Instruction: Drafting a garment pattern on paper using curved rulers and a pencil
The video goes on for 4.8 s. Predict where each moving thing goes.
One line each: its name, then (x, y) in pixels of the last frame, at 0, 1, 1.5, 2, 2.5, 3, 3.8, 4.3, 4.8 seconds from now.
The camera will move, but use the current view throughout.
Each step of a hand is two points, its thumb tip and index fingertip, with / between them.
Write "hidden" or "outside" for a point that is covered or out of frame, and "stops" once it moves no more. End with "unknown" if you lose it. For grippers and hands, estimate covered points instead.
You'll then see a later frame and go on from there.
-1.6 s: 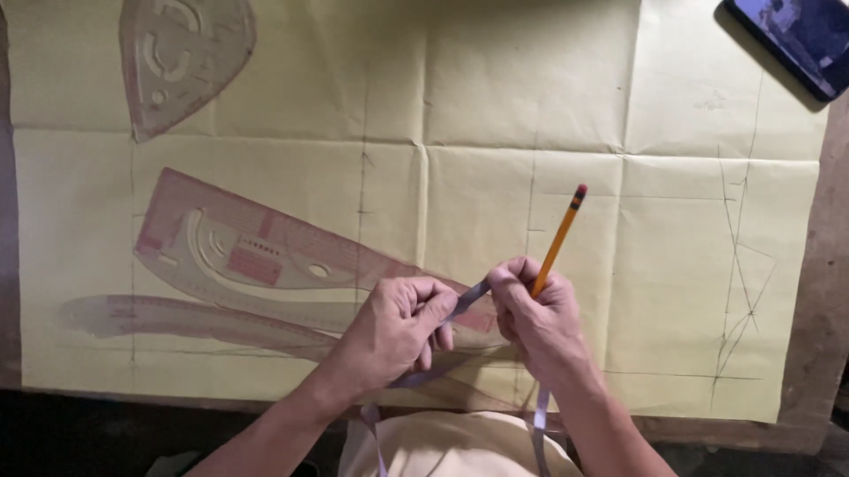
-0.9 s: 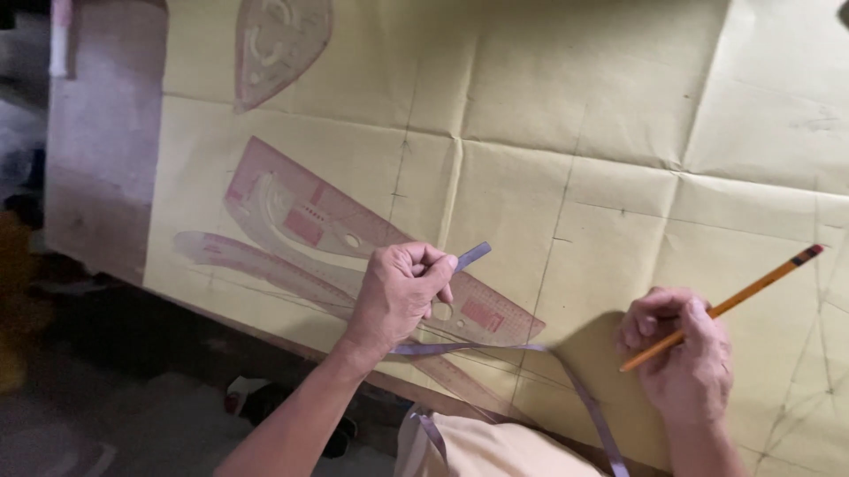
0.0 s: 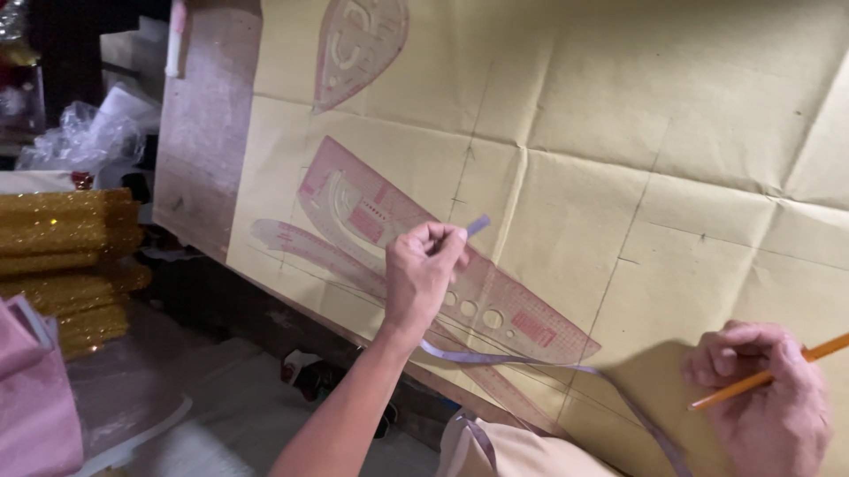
orange pencil: (775, 372) (648, 310) (610, 282) (580, 282) (737, 300) (750, 325) (680, 271) (535, 187) (589, 204)
left hand: (459, 235)/(466, 243) (509, 243)/(514, 249) (509, 243)/(516, 252) (505, 242)/(513, 254) (508, 243)/(507, 254) (450, 210)/(459, 219) (442, 211)/(452, 221) (442, 210)/(454, 216) (441, 217)/(454, 224)
right hand: (782, 346)/(730, 345) (579, 278)/(571, 266) (560, 258)/(549, 252) (542, 262)/(540, 259) (646, 253)/(638, 255) (686, 269)/(675, 271) (600, 230)/(602, 224) (485, 187)/(481, 188) (513, 184)/(507, 177)

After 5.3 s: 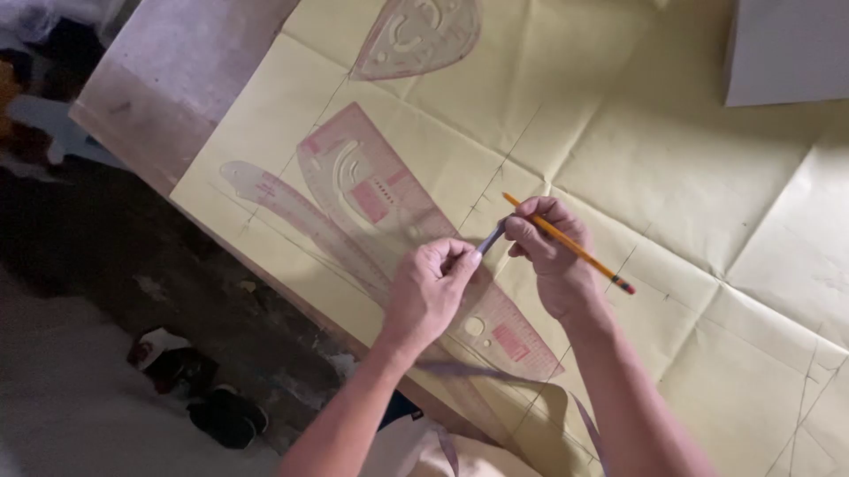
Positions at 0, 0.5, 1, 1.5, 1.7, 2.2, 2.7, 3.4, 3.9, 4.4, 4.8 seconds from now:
orange pencil: (568, 242) (634, 358) (601, 322) (594, 314) (585, 318) (519, 359) (418, 330) (464, 219) (423, 127) (383, 106) (516, 192)
purple measuring tape: (484, 372) (481, 374) (482, 379) (481, 381) (480, 379) (457, 376) (367, 276) (365, 264) (378, 278) (380, 284) (362, 273)
wide pink pattern ruler with cutouts: (399, 233) (399, 233) (399, 233) (399, 233) (399, 233) (393, 233) (317, 219) (325, 228) stops
left hand: (474, 257)/(480, 266) (497, 260)/(498, 273) (500, 259)/(502, 272) (500, 260)/(502, 270) (499, 262)/(503, 275) (473, 242)/(476, 262) (315, 127)/(328, 137) (295, 131)/(304, 141) (297, 137)/(308, 147) (296, 135)/(307, 145) (268, 130)/(273, 153)
right hand: (505, 217)/(515, 210) (593, 309)/(581, 307) (563, 286)/(554, 282) (556, 280)/(548, 276) (548, 280)/(546, 279) (500, 317)/(499, 288) (400, 330)/(392, 288) (459, 210)/(464, 198) (381, 113)/(381, 114) (347, 98)/(348, 103) (467, 165)/(466, 172)

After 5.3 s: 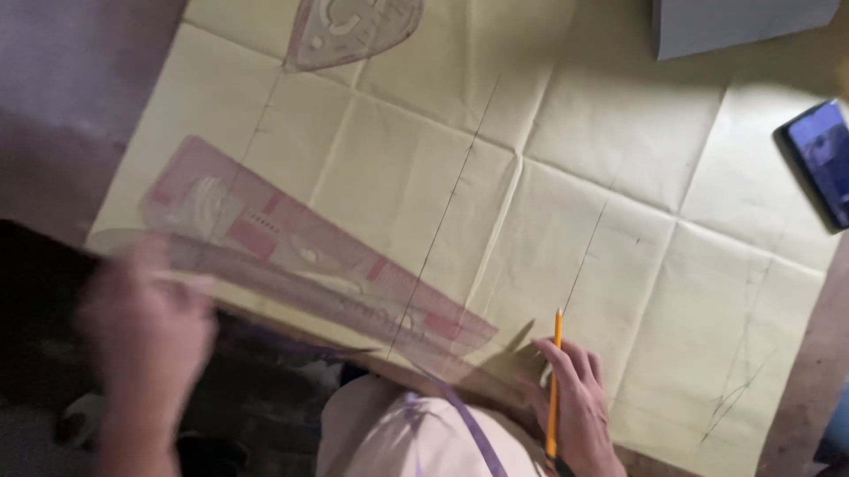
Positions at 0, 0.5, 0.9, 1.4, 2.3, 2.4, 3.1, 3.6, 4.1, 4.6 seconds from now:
orange pencil: (554, 391) (536, 394) (592, 371) (583, 324) (564, 231) (564, 227) (573, 234) stops
long narrow hip curve ruler: (312, 299) (312, 299) (394, 312) (411, 168) (449, 196) (453, 193) (464, 202) (472, 199) (469, 199) (465, 201)
wide pink pattern ruler with cutouts: (292, 252) (282, 227) (169, 150) (177, 154) stops
left hand: (206, 282)/(170, 246) (329, 237)/(316, 181) (241, 177)/(243, 118) outside (350, 151)/(272, 113) stops
right hand: (518, 377)/(535, 342) (497, 388)/(516, 366) (566, 396)/(579, 402) (562, 324)/(614, 267) (547, 233)/(543, 205) (545, 230)/(541, 201) (550, 232)/(550, 208) stops

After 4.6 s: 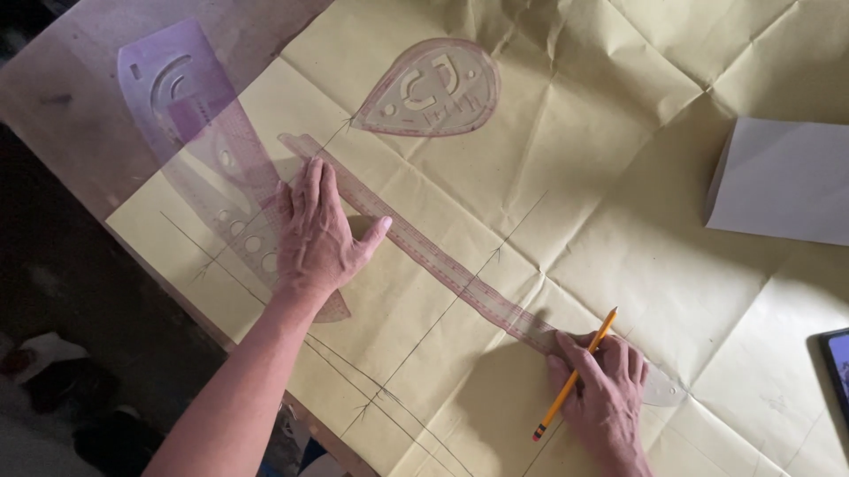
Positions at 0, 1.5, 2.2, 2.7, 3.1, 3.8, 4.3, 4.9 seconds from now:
orange pencil: (576, 374) (572, 374) (574, 373) (619, 345) (415, 168) (526, 275) outside outside
long narrow hip curve ruler: (478, 293) (478, 293) (483, 296) (484, 294) (477, 288) (488, 293) (483, 333) (514, 377)
left hand: (386, 223)/(327, 165) (389, 223)/(341, 169) (414, 234)/(345, 167) (419, 238)/(346, 167) (420, 239)/(354, 170) (433, 239)/(358, 171) (427, 272)/(361, 201) (468, 413)/(480, 335)
right hand: (552, 359)/(560, 338) (550, 361)/(558, 337) (553, 359)/(561, 336) (584, 312)/(582, 288) (409, 162)/(393, 154) (510, 272)/(503, 267) outside outside

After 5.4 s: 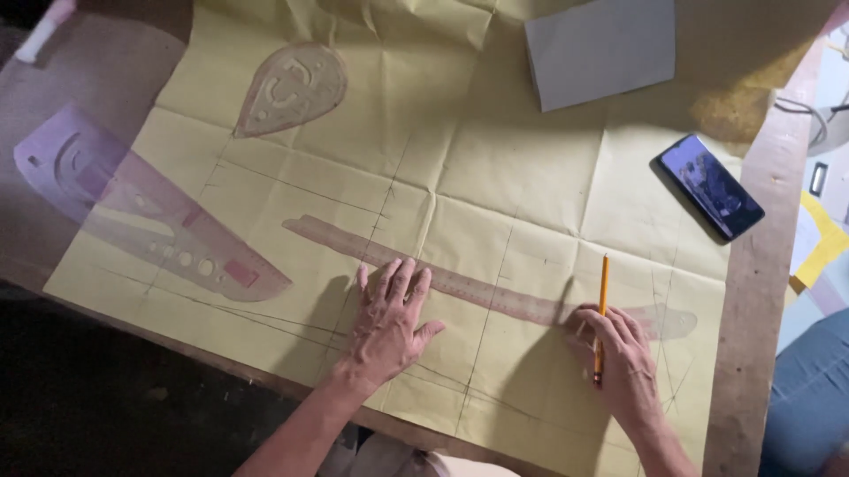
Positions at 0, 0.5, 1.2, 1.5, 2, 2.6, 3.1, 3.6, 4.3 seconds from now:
orange pencil: (602, 321) (691, 392) (544, 268) (560, 250) (585, 268) (585, 278) stops
long narrow hip curve ruler: (488, 295) (521, 296) (440, 270) (447, 249) (420, 232) (416, 232) (418, 231) (428, 234) (447, 241)
left hand: (444, 326)/(427, 268) (473, 301)/(443, 269) (439, 300)/(431, 300) (425, 244)/(370, 215) (420, 239)/(362, 205) (419, 240)/(365, 205) (420, 241)/(366, 205) (417, 239)/(362, 204) (418, 240)/(356, 206)
right hand: (581, 346)/(581, 314) (651, 348)/(683, 329) (534, 295)/(519, 263) (542, 280)/(534, 249) (565, 286)/(561, 265) (566, 290)/(565, 275) stops

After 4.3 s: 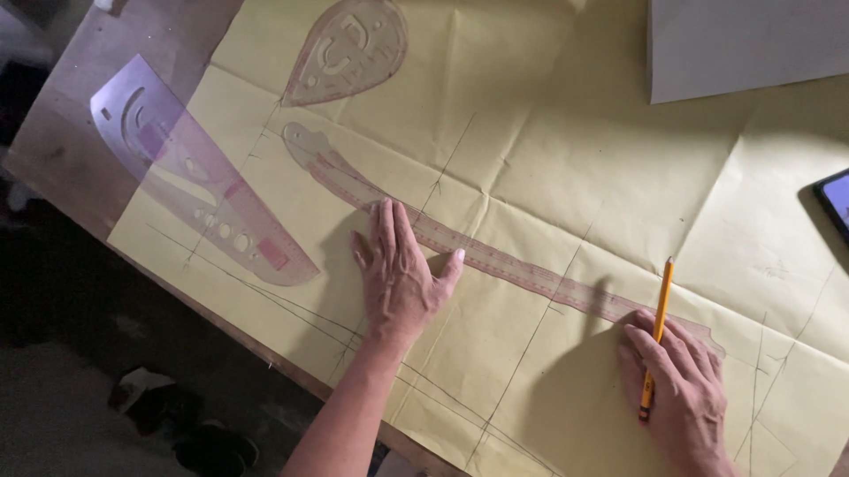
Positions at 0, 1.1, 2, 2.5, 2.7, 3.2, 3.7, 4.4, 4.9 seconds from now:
orange pencil: (657, 339) (614, 331) (617, 302) (498, 262) (520, 260) (541, 256) (550, 260) (545, 247) (359, 153)
long narrow hip curve ruler: (491, 260) (458, 250) (453, 120) (329, 181) (431, 242) (443, 244) (448, 244) (440, 240) (437, 234)
left hand: (458, 252)/(394, 203) (429, 233)/(363, 189) (410, 155)/(393, 114) (278, 112)/(284, 98) (350, 198)/(276, 160) (363, 204)/(301, 158) (369, 203)/(304, 158) (373, 204)/(303, 157) (378, 206)/(308, 155)
right hand: (627, 351)/(628, 332) (586, 350)/(583, 320) (578, 316)/(583, 288) (464, 297)/(474, 243) (493, 299)/(499, 250) (522, 296)/(515, 249) (532, 299)/(523, 256) (540, 276)/(530, 233) (349, 152)/(341, 146)

